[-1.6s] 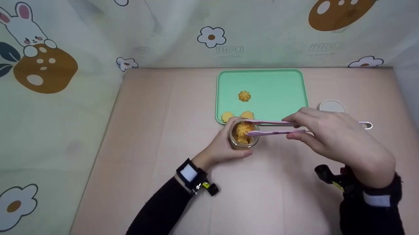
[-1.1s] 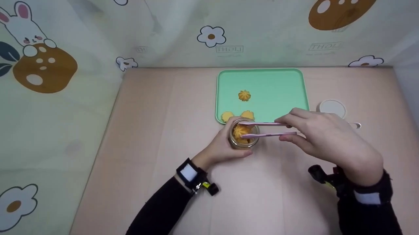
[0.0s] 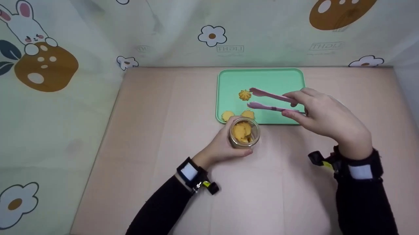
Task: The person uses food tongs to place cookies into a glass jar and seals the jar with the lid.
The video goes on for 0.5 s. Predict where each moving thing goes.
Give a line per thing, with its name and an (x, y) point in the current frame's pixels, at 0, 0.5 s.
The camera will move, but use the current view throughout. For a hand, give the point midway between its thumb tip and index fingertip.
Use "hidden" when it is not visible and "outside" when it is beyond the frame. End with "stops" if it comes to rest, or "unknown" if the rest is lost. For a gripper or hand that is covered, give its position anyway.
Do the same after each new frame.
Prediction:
pink food tongs: (284, 104) (276, 99)
right hand: (281, 110) (269, 100)

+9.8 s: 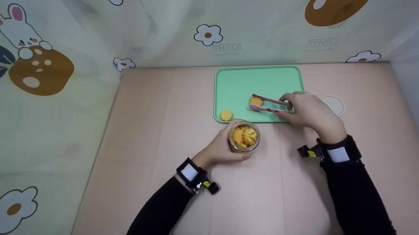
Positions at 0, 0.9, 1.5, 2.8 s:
pink food tongs: (282, 107) (280, 106) (289, 117) (285, 132)
golden scalloped cookie: (256, 102) (252, 103) (250, 114) (244, 133)
right hand: (276, 110) (277, 110) (287, 122) (279, 137)

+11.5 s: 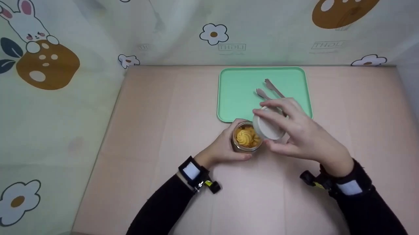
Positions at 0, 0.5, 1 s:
white round jar lid: (270, 124) (250, 134) (248, 135)
right hand: (259, 127) (238, 142) (236, 146)

